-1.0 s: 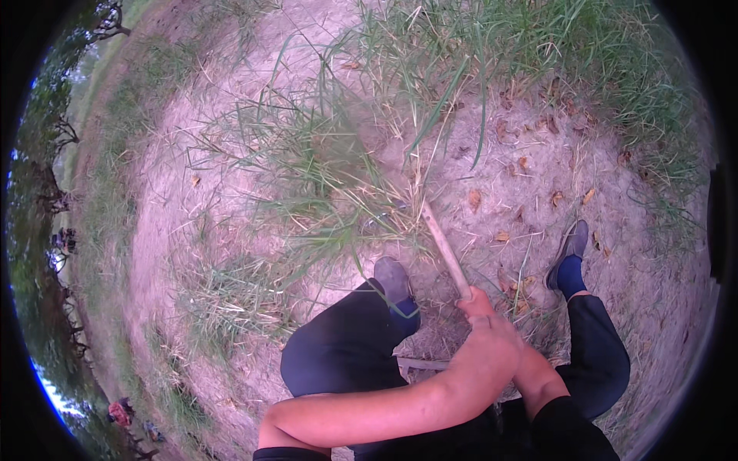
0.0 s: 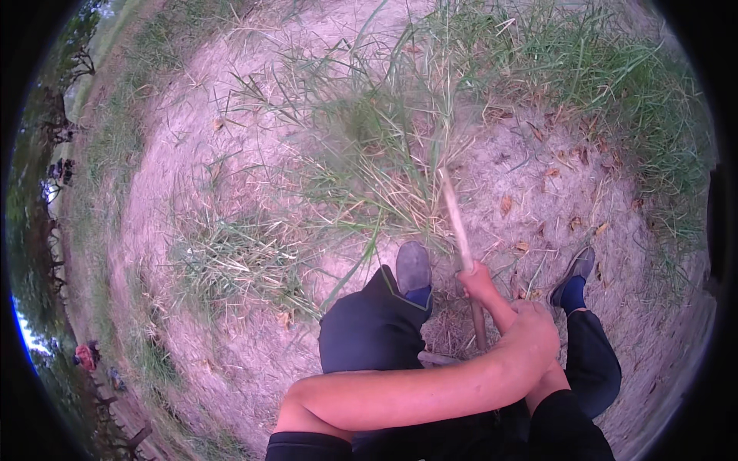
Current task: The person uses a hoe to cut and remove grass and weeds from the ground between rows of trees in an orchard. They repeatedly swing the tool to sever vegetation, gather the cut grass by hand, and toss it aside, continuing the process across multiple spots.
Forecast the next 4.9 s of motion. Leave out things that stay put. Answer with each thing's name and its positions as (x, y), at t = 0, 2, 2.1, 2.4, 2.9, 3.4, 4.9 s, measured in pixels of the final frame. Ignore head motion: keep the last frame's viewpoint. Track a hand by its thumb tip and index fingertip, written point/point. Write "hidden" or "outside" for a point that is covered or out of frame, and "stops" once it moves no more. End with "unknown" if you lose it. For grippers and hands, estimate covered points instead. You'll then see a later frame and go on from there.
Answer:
wooden-handled sickle: (458, 225) (483, 185) (489, 184) (539, 194) (480, 224) (442, 214) (488, 181)
bunch of cut grass: (375, 161) (316, 246) stops
left hand: (524, 344)/(528, 331) (518, 353)/(529, 334) (518, 351)/(528, 331) (525, 347)/(530, 328) (513, 349)/(519, 333) (516, 335)/(520, 321) (506, 338)/(515, 323)
right hand: (459, 274)/(463, 272) (512, 245)/(516, 239) (521, 240)/(525, 234) (579, 242)/(581, 236) (494, 279)/(498, 276) (446, 257)/(450, 254) (481, 222)/(484, 226)

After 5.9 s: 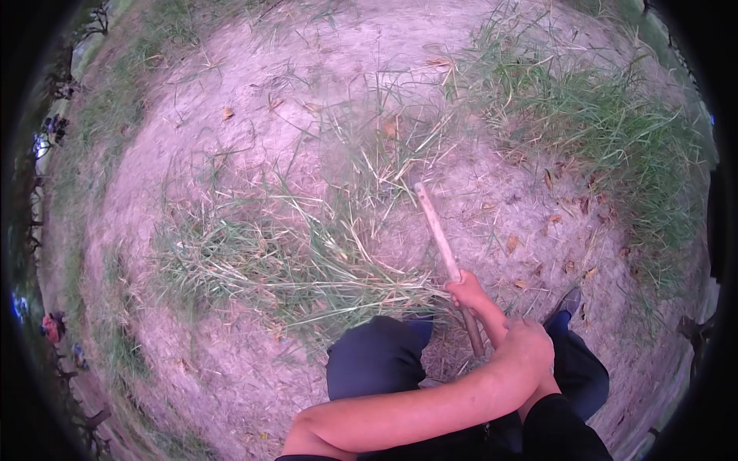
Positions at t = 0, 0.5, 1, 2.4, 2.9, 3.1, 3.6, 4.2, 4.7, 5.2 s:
wooden-handled sickle: (439, 236) (407, 257) (410, 233) (318, 269) (463, 206) (406, 273) (501, 225) (529, 229) (574, 260) (548, 302)
bunch of cut grass: (309, 265) (294, 259) (289, 260) (248, 267) (256, 262) stops
left hand: (523, 358)/(527, 343) (522, 354)/(526, 339) (529, 359)/(532, 342) (544, 326)/(545, 316) (554, 333)/(556, 326) (554, 337)/(556, 328) (530, 339)/(540, 325) (529, 349)/(537, 341) (524, 355)/(532, 345) (518, 357)/(529, 345)
right hand: (447, 282)/(452, 279) (442, 293)/(444, 288) (431, 275)/(434, 271) (377, 288)/(379, 279) (454, 256)/(460, 254) (447, 306)/(449, 299) (477, 267)/(479, 272) (510, 265)/(511, 267) (552, 265)/(552, 268) (517, 316)/(519, 320)

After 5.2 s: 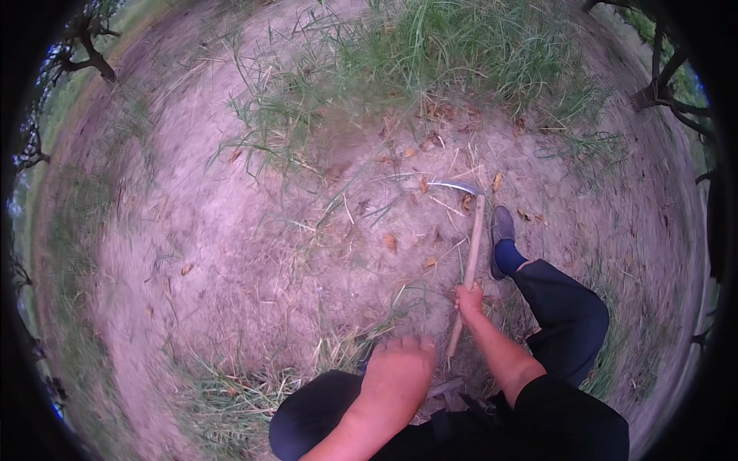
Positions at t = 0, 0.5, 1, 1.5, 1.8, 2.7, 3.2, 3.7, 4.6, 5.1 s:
wooden-handled sickle: (475, 248) (471, 196) (494, 169) (479, 193) (443, 188) (423, 180) (388, 251) (410, 170) (386, 211) (374, 233)
bunch of cut grass: (306, 115) (306, 115) (306, 115) (306, 115) (306, 115) (306, 115) (288, 153) (292, 162) (303, 157) (291, 161)
left hand: (416, 362)/(422, 344) (428, 361)/(432, 339) (427, 363)/(436, 338) (424, 369)/(429, 350) (433, 364)/(439, 344) (428, 364)/(428, 334) (424, 366)/(424, 340) (424, 368)/(425, 346) (411, 368)/(408, 338) (409, 363)/(406, 337)
right hand: (458, 284)/(462, 285) (457, 226)/(459, 227) (470, 188)/(473, 191) (467, 223)/(471, 224) (432, 218)/(435, 218) (418, 211)/(421, 209) (410, 290)/(411, 284) (407, 207)/(410, 205) (390, 251)/(393, 246) (395, 272)/(399, 267)

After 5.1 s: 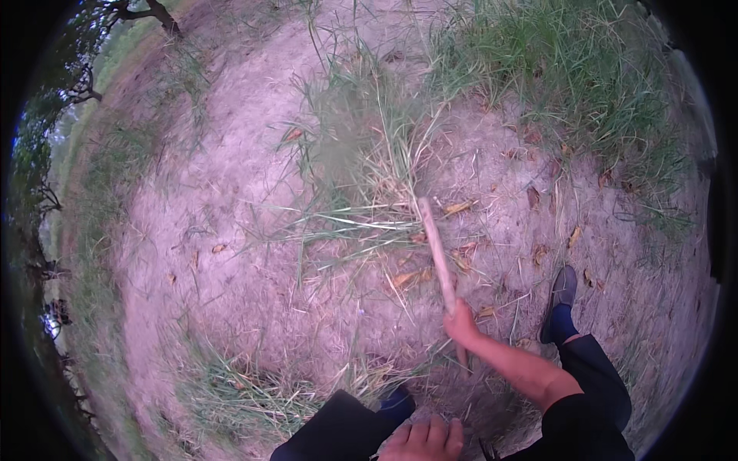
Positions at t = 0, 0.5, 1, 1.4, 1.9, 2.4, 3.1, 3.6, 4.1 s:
wooden-handled sickle: (439, 259) (517, 181) (402, 304) (519, 146) (470, 203) (401, 287) (416, 169) (385, 255) (433, 121)
bunch of cut grass: (369, 167) (353, 212) (321, 244) (314, 231) (314, 231) (309, 247) (315, 256) (314, 250) (313, 261)
left hand: (445, 452)/(452, 425) outside/(460, 434) (485, 447)/(495, 423) outside/(504, 430) (481, 460)/(496, 421) (473, 455)/(489, 413) (456, 439)/(467, 391) (448, 428)/(465, 376) (450, 429)/(463, 386)
right hand: (449, 308)/(455, 303) (496, 221)/(500, 222) (441, 342)/(444, 330) (492, 176)/(493, 178) (481, 256)/(485, 251) (427, 315)/(430, 304) (415, 203)/(421, 199) (428, 286)/(429, 275) (427, 159)/(429, 160)

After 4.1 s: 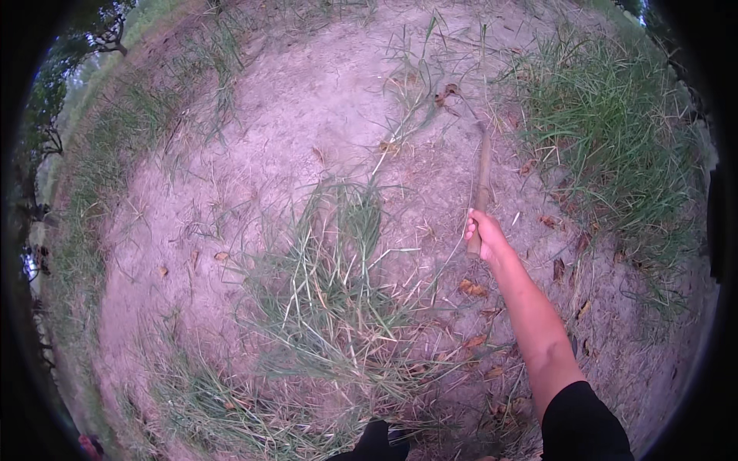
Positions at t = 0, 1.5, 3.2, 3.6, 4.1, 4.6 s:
wooden-handled sickle: (483, 179) (482, 274) (547, 436) (546, 442) (554, 424) (515, 449)
left hand: outside outside outside outside/(423, 460) (426, 440)/(420, 420) (407, 436)/(400, 417)
right hand: (468, 216)/(469, 218) (481, 350)/(486, 340) outside outside outside/(526, 456) outside

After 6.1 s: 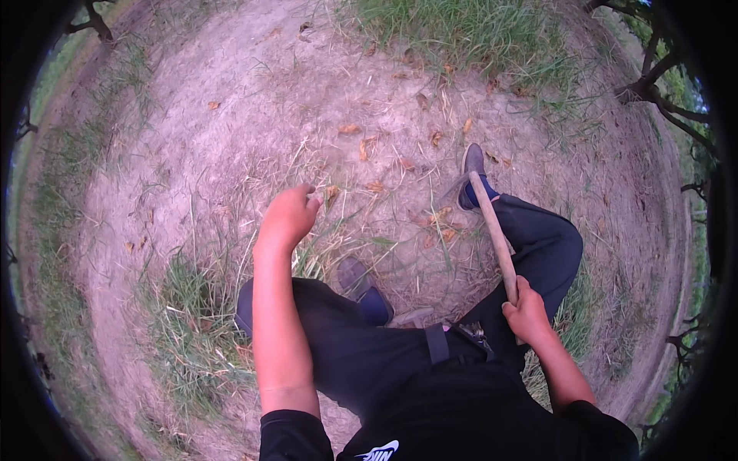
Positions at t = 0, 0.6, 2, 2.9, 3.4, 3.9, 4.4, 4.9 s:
wooden-handled sickle: (496, 233) (418, 193) (373, 158) (403, 135) (424, 145) (418, 157) (327, 235) (419, 198)
left hand: (317, 199)/(307, 190) (306, 198)/(299, 192) (362, 204)/(360, 201) (366, 209)/(368, 206) (363, 208)/(364, 207) (359, 211)/(364, 208) (359, 214)/(363, 211) (355, 207)/(355, 203)
right hand: (508, 302)/(518, 277) (459, 287)/(460, 256) (426, 225)/(424, 196) (428, 213)/(432, 189) (422, 210)/(424, 202) (428, 225)/(433, 205) (421, 290)/(410, 261) (443, 267)/(443, 248)

